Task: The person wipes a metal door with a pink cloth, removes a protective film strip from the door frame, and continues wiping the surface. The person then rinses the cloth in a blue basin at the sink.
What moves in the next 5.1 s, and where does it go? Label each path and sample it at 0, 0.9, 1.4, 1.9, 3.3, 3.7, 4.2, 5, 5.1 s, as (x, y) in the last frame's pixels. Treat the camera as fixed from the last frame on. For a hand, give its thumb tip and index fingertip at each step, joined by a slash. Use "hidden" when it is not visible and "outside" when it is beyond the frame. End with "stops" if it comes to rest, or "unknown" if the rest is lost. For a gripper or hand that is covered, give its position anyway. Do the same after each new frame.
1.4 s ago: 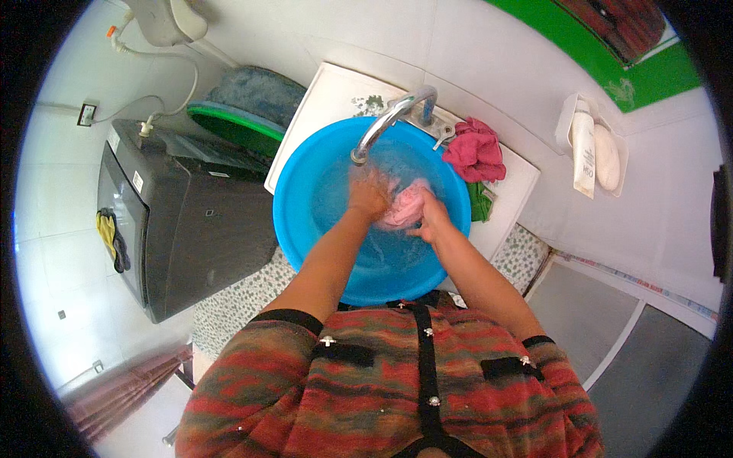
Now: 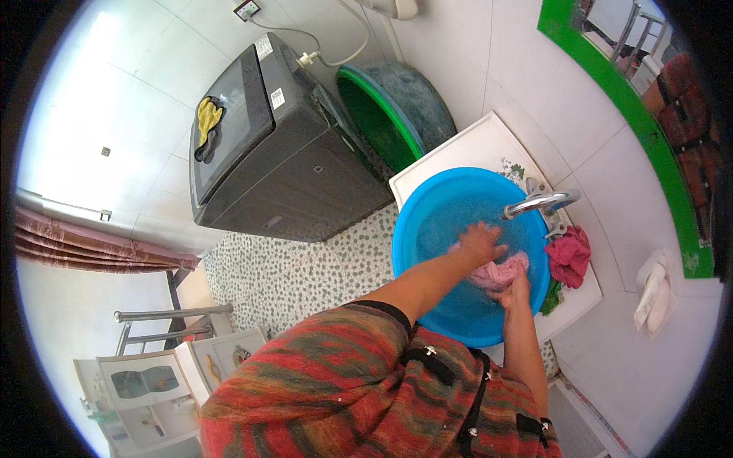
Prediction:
light pink cloth: (500, 274) (499, 270) (485, 250) (482, 242) (498, 257) (504, 249) (522, 265) (506, 257) (503, 254)
left hand: (501, 247)/(492, 237) (508, 243)/(504, 243) (480, 277)/(486, 259) (483, 254)/(486, 248) (499, 289)/(519, 231) (520, 239)/(517, 217) (522, 199)/(533, 198) (523, 224)/(520, 222) (515, 225)/(511, 224)
right hand: (518, 261)/(506, 261) (517, 250)/(505, 240) (516, 258)/(507, 256) (506, 266)/(509, 259) (499, 262)/(510, 235) (504, 273)/(517, 227) (527, 266)/(504, 255) (484, 260)/(488, 257) (481, 255)/(486, 255)

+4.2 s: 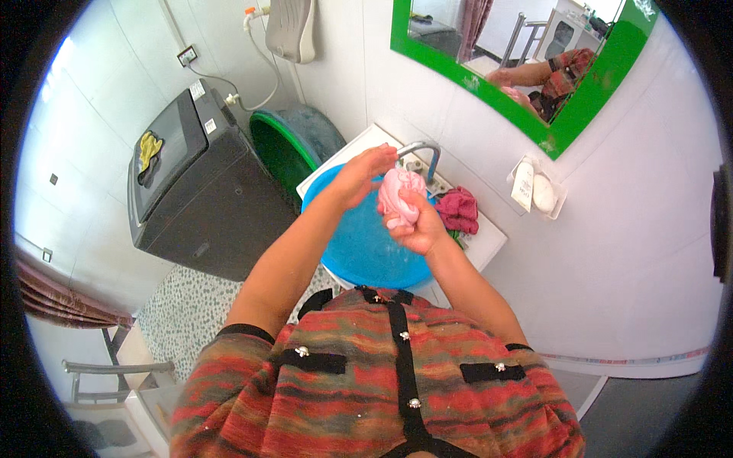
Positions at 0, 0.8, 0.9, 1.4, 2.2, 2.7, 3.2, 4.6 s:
light pink cloth: (401, 195) (397, 213) (396, 216) (409, 201) (417, 195) (381, 184) (353, 176) (213, 363)
left hand: (384, 147)/(398, 152) (406, 187)/(404, 189) (401, 194)/(398, 196) (420, 150)/(420, 164) (439, 160)/(438, 159) (386, 206)/(386, 202) (264, 244)/(257, 235) (235, 432)/(244, 421)
right hand: (403, 191)/(385, 194) (376, 212)/(380, 212) (376, 216)/(381, 217) (408, 189)/(397, 198) (409, 192)/(402, 197) (377, 226)/(380, 218) (354, 186)/(353, 188) (232, 371)/(213, 359)

